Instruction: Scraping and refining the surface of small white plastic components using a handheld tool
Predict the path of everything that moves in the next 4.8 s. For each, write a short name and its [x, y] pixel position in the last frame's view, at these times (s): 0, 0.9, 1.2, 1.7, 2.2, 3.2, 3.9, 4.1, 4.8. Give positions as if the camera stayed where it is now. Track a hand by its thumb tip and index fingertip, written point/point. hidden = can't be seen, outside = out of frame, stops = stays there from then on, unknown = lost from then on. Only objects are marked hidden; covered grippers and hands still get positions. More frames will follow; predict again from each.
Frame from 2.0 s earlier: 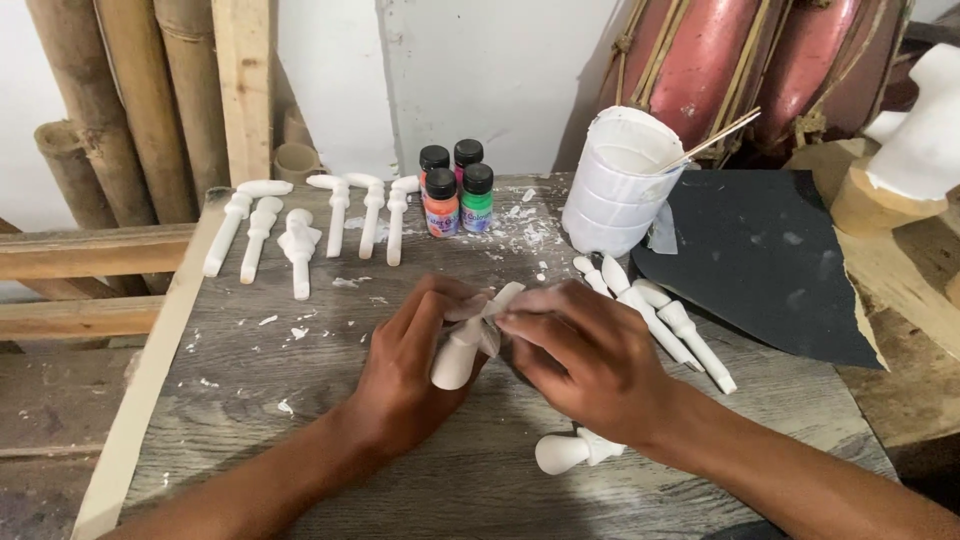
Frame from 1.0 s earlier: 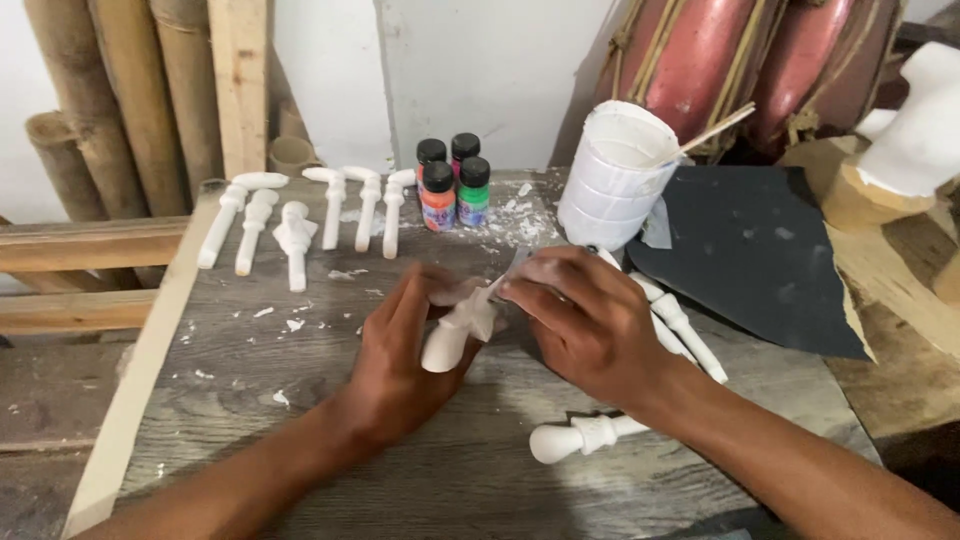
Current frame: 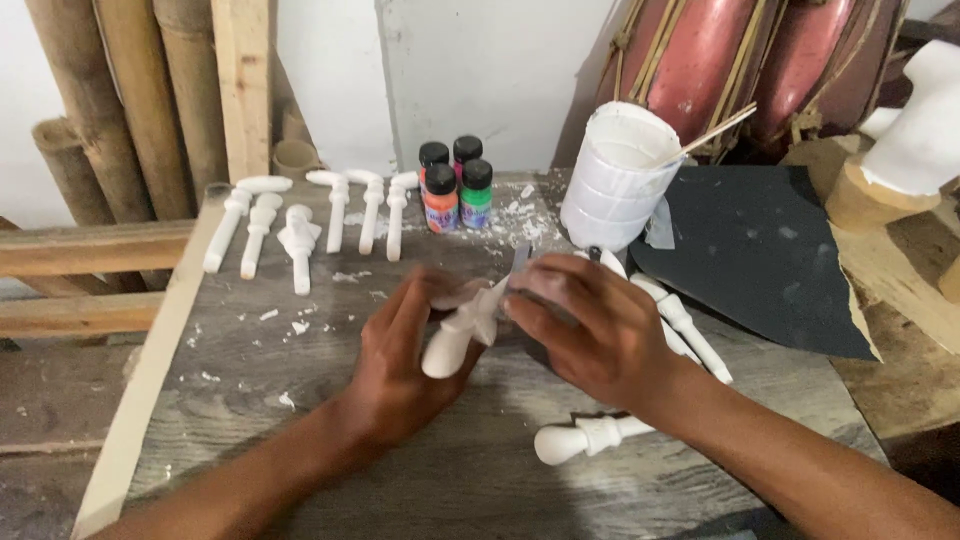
white carved piece with pointed flaps: [468, 322] [465, 326] [473, 323] [474, 330] [474, 328] [473, 337] [474, 334] [471, 334] [457, 305]
small folded grey sandpaper: [519, 266] [514, 268] [518, 268] [512, 268] [509, 271] [509, 274] [511, 272] [507, 277] [498, 299]
left hand: [479, 329]/[469, 291] [492, 331]/[469, 295] [486, 331]/[472, 303] [482, 340]/[475, 304] [479, 346]/[472, 307] [484, 342]/[475, 317] [479, 333]/[478, 309] [490, 337]/[474, 311] [486, 332]/[465, 257]
right hand: [532, 305]/[512, 299] [506, 318]/[506, 310] [523, 302]/[510, 288] [553, 294]/[509, 287] [532, 309]/[507, 292] [504, 317]/[507, 311] [530, 298]/[506, 294] [541, 307]/[500, 314] [515, 298]/[506, 288]

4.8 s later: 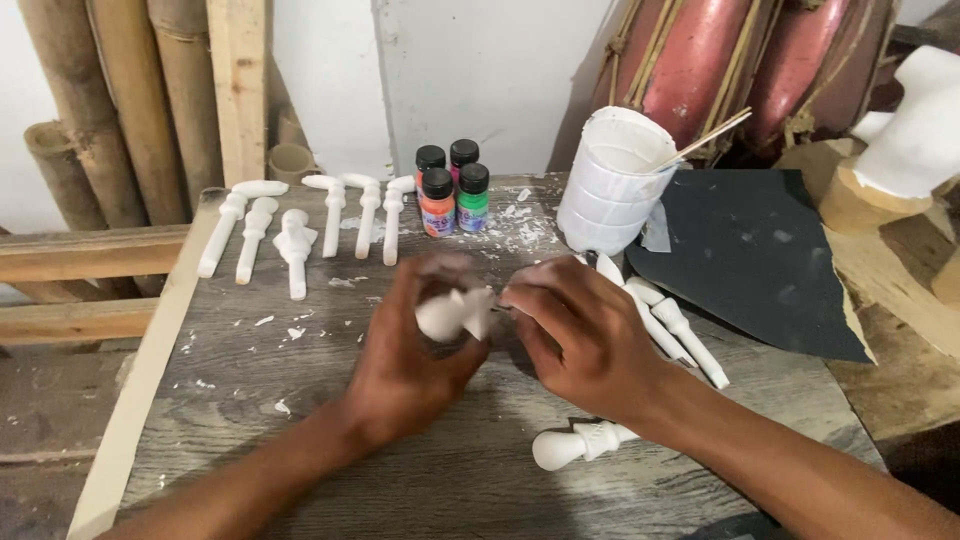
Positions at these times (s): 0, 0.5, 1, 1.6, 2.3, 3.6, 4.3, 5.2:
white carved piece with pointed flaps: [458, 314] [464, 286] [466, 336] stops
small folded grey sandpaper: [499, 307] [508, 294] [516, 282] [511, 286] [510, 307] [524, 271] [506, 301] [510, 297]
left hand: [487, 341]/[466, 265] [470, 292]/[489, 268] [457, 289]/[478, 352] [460, 290]/[479, 338] [472, 295]/[480, 363] [462, 288]/[473, 345] [465, 293]/[468, 358] [462, 291]/[456, 349]
right hand: [517, 307]/[507, 297] [501, 329]/[494, 318] [487, 336]/[483, 333] [501, 333]/[481, 332] [477, 360]/[482, 360] [519, 308]/[506, 305] [480, 355]/[481, 353] [487, 348]/[484, 356]

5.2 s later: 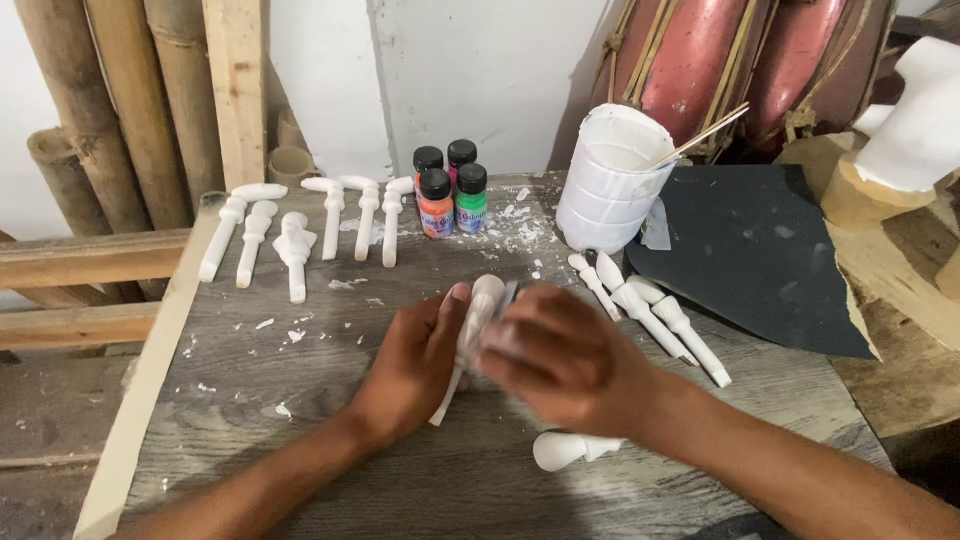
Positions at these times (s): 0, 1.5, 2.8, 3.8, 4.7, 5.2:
white carved piece with pointed flaps: [470, 342] [485, 311] [488, 324] [495, 322] [379, 217] [346, 329]
small folded grey sandpaper: [509, 295] [508, 286] [500, 310] [513, 291] [533, 263] [540, 270]
left hand: [461, 290]/[456, 348] [492, 306]/[492, 286] [509, 338]/[489, 317] [512, 327]/[500, 316] [345, 215]/[337, 134] [345, 318]/[361, 260]
right hand: [486, 347]/[483, 355] [527, 283]/[516, 294] [506, 314]/[508, 306] [533, 280]/[521, 283] [539, 265]/[539, 261] [545, 274]/[546, 268]

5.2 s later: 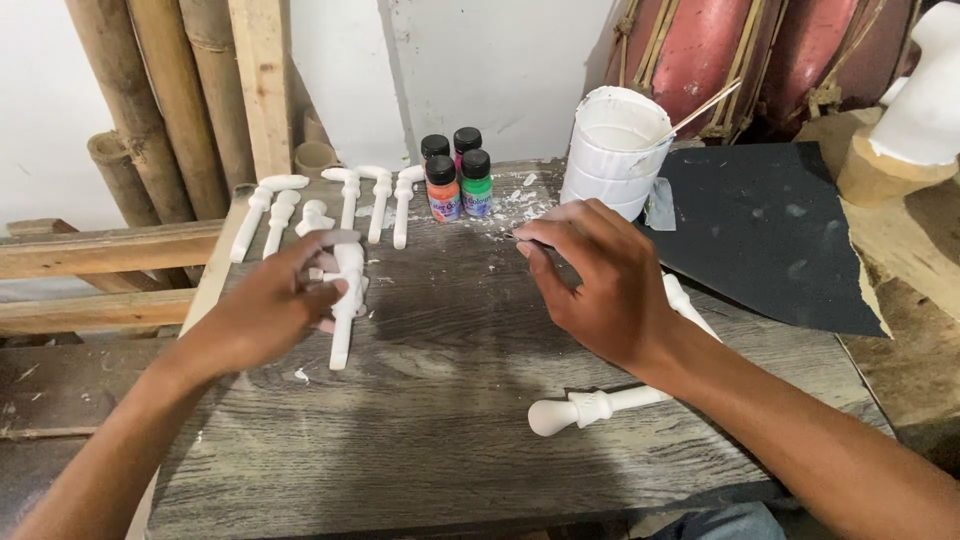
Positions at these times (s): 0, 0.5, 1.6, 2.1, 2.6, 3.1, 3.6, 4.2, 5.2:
white carved piece with pointed flaps: [346, 297] [328, 292] [283, 289] [277, 284] stops
white carved piece with rounded head: [617, 281] [617, 281] [617, 281] [617, 281] [617, 281] [617, 281] [581, 233] [468, 262] [440, 238]
small folded grey sandpaper: [519, 239] [523, 243] [533, 249] [581, 219] [638, 143] [630, 216] hidden hidden [523, 261]
left hand: [346, 287]/[362, 236] [320, 286]/[329, 276] [275, 271]/[266, 278] [478, 282]/[466, 299] [508, 320]/[499, 312] [499, 325]/[480, 331] [487, 322]/[492, 324] [500, 316]/[504, 296] [465, 261]/[460, 226]
right hand: [524, 242]/[525, 237] [524, 248]/[525, 240] [532, 252]/[530, 244] [569, 214]/[570, 219] [651, 152]/[642, 118] [606, 223]/[614, 215] [609, 254]/[609, 231] [515, 252]/[520, 216] [537, 273]/[508, 253]

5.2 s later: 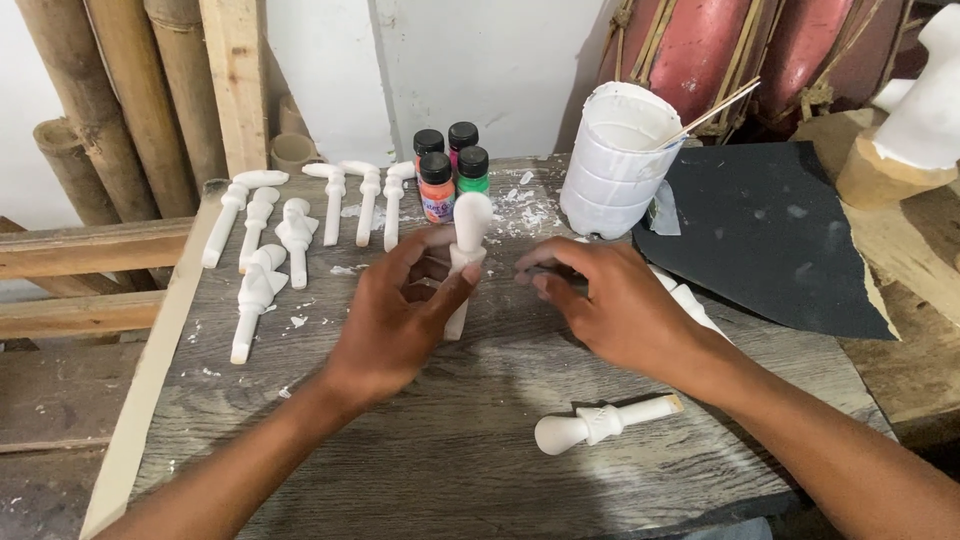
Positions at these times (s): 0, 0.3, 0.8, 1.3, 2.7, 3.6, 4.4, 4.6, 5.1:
white carved piece with rounded head: [465, 262] [478, 270] [495, 287] [491, 290] [492, 299] stops
small folded grey sandpaper: [534, 273] [542, 248] [553, 229] [553, 264] [515, 282] [520, 273] [519, 272] [511, 274] [515, 263]
left hand: [472, 273]/[464, 234] [481, 288]/[484, 249] [504, 308]/[508, 279] [499, 312]/[500, 283] [499, 324]/[503, 301] [496, 316]/[494, 300] [502, 322]/[497, 306] stops
right hand: [549, 286]/[517, 265] [547, 261]/[530, 229] [559, 243]/[545, 222] [566, 275]/[592, 267] [518, 288]/[537, 298] [523, 267]/[547, 287] [518, 261]/[545, 286] [513, 263]/[536, 288] [522, 248]/[551, 280]

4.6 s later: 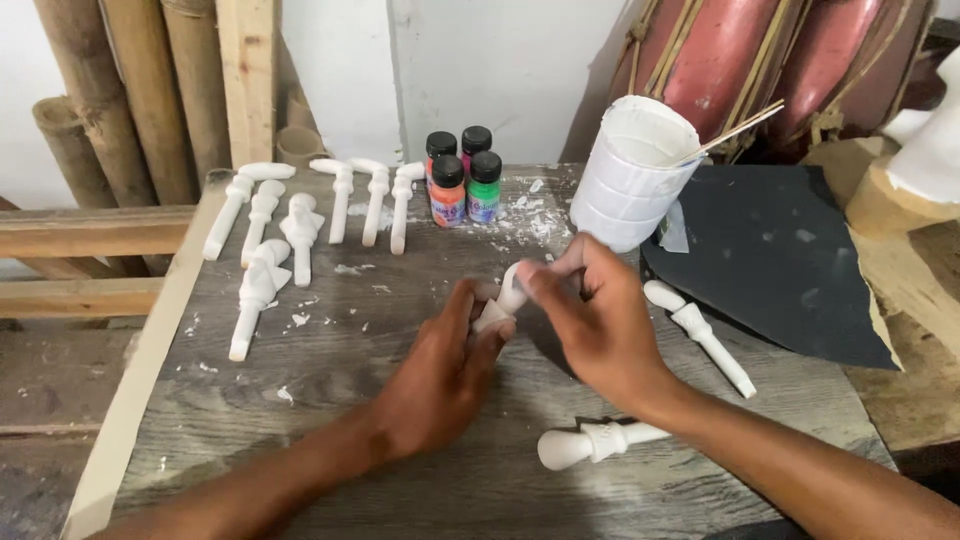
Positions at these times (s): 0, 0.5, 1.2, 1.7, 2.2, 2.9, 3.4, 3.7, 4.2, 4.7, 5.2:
small folded grey sandpaper: [521, 279] [525, 268] [531, 265] [512, 289] [510, 286] [522, 288] [526, 280] [520, 294] [511, 301] [520, 278] [527, 275]
right hand: [524, 268]/[546, 294] [534, 253]/[561, 287] [540, 253]/[563, 286] [515, 284]/[534, 304] [517, 276]/[544, 303] [525, 278]/[546, 305] [534, 266]/[554, 292] [523, 284]/[545, 307] [513, 290]/[539, 310] [523, 269]/[538, 292] [534, 260]/[557, 283]

